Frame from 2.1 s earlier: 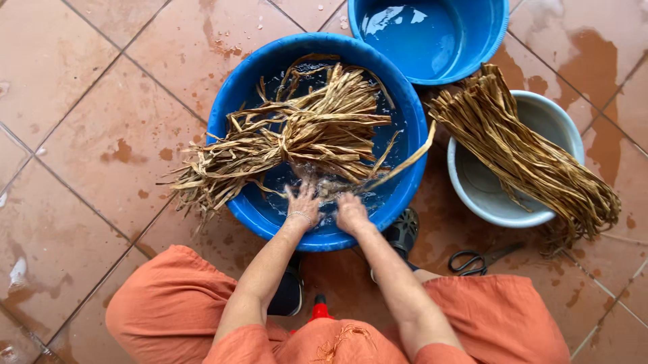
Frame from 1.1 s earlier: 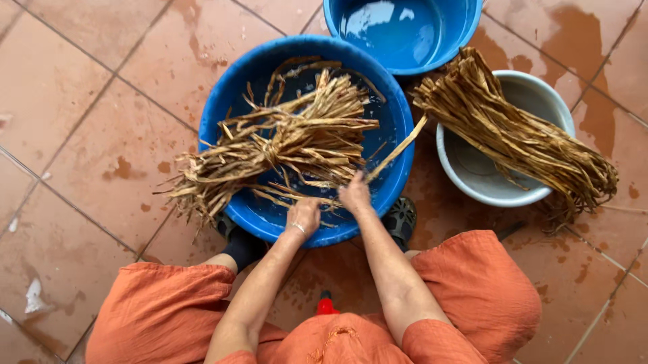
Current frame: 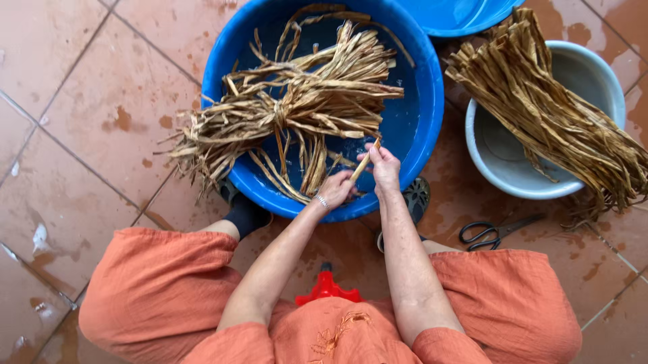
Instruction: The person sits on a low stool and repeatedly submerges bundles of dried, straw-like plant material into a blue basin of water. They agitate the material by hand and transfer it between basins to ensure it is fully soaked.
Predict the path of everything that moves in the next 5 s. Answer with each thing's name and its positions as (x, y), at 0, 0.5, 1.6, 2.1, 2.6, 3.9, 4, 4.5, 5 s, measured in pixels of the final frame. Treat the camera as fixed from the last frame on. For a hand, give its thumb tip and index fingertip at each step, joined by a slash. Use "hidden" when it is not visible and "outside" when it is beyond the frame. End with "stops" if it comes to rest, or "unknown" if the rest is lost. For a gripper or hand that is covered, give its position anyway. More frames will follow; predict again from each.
tied bundle of pale dried stalks: (283, 111) (283, 111) (283, 111) (285, 110) (300, 123) (297, 108) (294, 111) (304, 98) (319, 134)
small bunch of long loose stalks: (358, 170) (417, 145) (493, 134) (398, 164) (384, 170) (380, 153) (391, 157) (372, 170) (373, 179)
left hand: (354, 178)/(357, 177) (412, 153)/(408, 156) (348, 190)/(346, 188) (286, 139)/(283, 107) (293, 141)/(294, 121) (301, 138)/(287, 94) (290, 132)/(285, 97) (306, 120)/(319, 96) (321, 146)/(314, 121)
right hand: (372, 147)/(366, 146) (430, 118)/(417, 123) unknown

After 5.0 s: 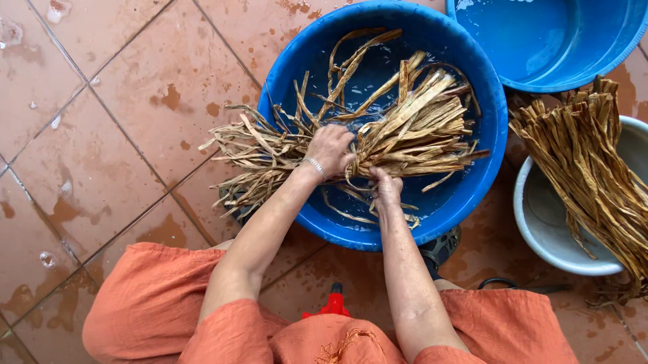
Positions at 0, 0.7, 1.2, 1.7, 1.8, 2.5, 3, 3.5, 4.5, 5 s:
tied bundle of pale dried stalks: (354, 154) (363, 140) (360, 167) (365, 165) (365, 165) (354, 150) (360, 147) (358, 164) stops
small bunch of long loose stalks: (395, 207) (364, 195) (365, 209) (366, 211) (367, 211) (375, 211) (371, 210) (366, 208) stops
left hand: (353, 166)/(351, 139) (334, 149)/(338, 141) (362, 177)/(346, 165) (361, 159)/(350, 156) (359, 155)/(352, 156) (346, 212)/(348, 212) (354, 141)/(356, 139) (348, 149)/(349, 149) (357, 157)/(350, 157) (337, 153)/(338, 152)
right hand: (371, 169)/(375, 167) (395, 162)/(384, 161) (385, 167)/(376, 160) (381, 165)/(372, 166) (381, 165)/(372, 166) (374, 168)/(371, 172) (370, 157)/(368, 164) (373, 165)/(372, 166) (372, 166)/(371, 169) (377, 163)/(372, 170)

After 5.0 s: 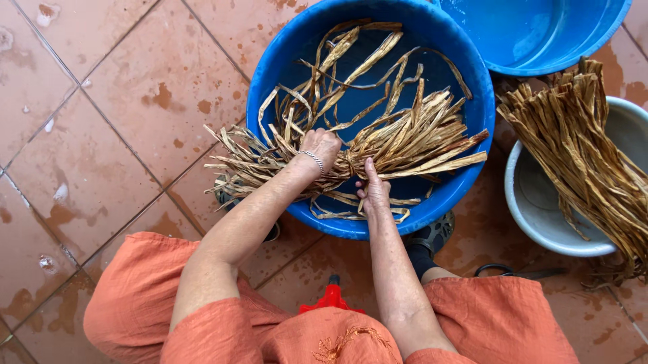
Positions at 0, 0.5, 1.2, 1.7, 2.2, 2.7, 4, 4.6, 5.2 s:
tied bundle of pale dried stalks: (350, 160) (350, 157) (346, 150) (350, 148) (298, 124) (308, 129) stops
small bunch of long loose stalks: (361, 207) (355, 202) (364, 201) (403, 202) (403, 197) (398, 197) (469, 182) (487, 188) (534, 160)
left hand: (330, 151)/(331, 150) (340, 179)/(345, 177) (320, 201)/(323, 133) (317, 160)/(322, 154) (271, 118)/(292, 95) (368, 173)/(380, 152) (471, 183)/(464, 179) (419, 230)/(413, 230) (340, 197)/(342, 193)
right hand: (369, 159)/(366, 166) (362, 161)/(357, 162) (353, 173)/(356, 166) (377, 182)/(381, 181) (428, 164)/(427, 166) (421, 151)/(421, 154) (517, 150)/(492, 158) outside outside

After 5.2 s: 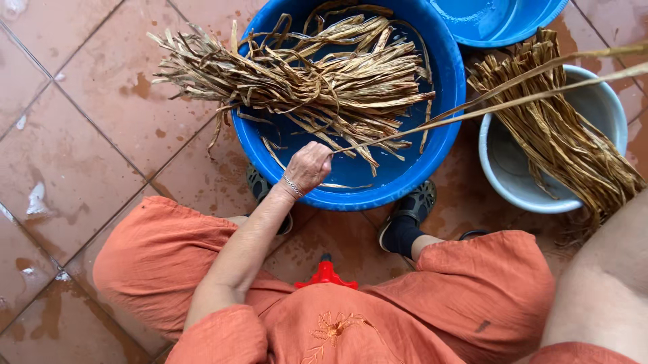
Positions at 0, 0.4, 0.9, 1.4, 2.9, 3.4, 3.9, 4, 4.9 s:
small bunch of long loose stalks: (496, 101) (460, 76) (383, 157) (407, 104) (460, 133) (510, 118) (502, 93) (479, 101) (464, 112)
left hand: (330, 155)/(332, 151) (308, 154)/(304, 124) (334, 165)/(332, 167) (401, 103)/(402, 92) (437, 156)/(431, 156) (359, 173)/(356, 171) (335, 169)/(342, 162) (352, 174)/(354, 170) (443, 123)/(439, 122)
right hand: outside/(621, 68) (640, 50)/(596, 56) (362, 148)/(359, 151) (417, 110)/(398, 101) (556, 97)/(540, 99) unknown

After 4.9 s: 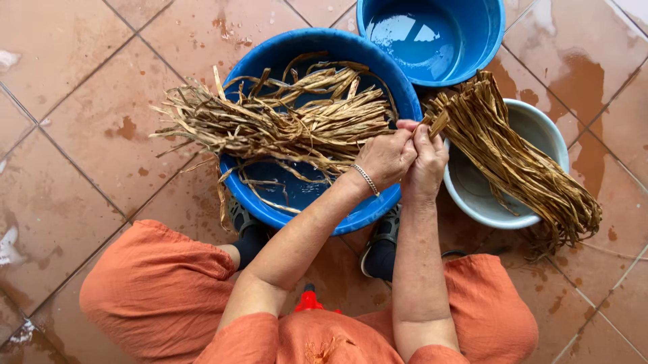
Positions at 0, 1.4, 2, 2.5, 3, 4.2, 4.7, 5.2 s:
small bunch of long loose stalks: (425, 136) (460, 131) (398, 151) (365, 163) (367, 158) (482, 124) (470, 97) (397, 154)
left hand: (409, 146)/(406, 146) (297, 193)/(299, 190) (311, 203)/(308, 201) (313, 156)/(316, 161) (356, 141)/(362, 140) (324, 191)/(323, 195) (292, 180)/(291, 167) (309, 144)/(312, 145)

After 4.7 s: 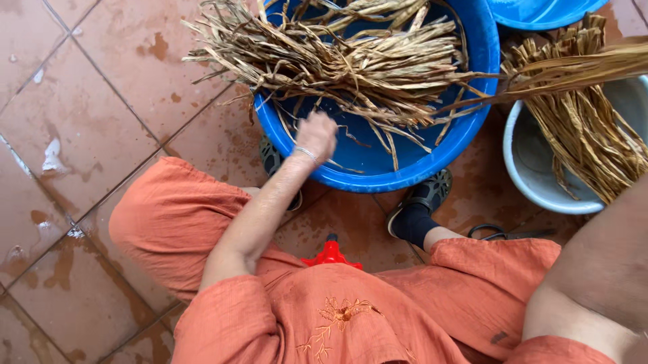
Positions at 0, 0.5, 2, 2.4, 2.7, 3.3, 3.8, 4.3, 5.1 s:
small bunch of long loose stalks: (557, 76) (460, 136) (412, 165) (408, 153) (428, 131) (455, 129) (556, 77) (459, 71) (363, 145)
left hand: (327, 144)/(327, 130) (354, 108)/(356, 110) (375, 132)/(376, 134) (413, 117)/(413, 122) (418, 128)/(419, 130) (414, 155)/(415, 156) (342, 151)/(341, 141) (427, 111)/(428, 95) (345, 148)/(356, 136)
right hand: outside (475, 62)/(470, 67) (409, 123)/(403, 121) (421, 110)/(411, 106) (451, 99)/(441, 102) (526, 94)/(520, 95) outside (554, 5)/(513, 31) (385, 132)/(393, 127)

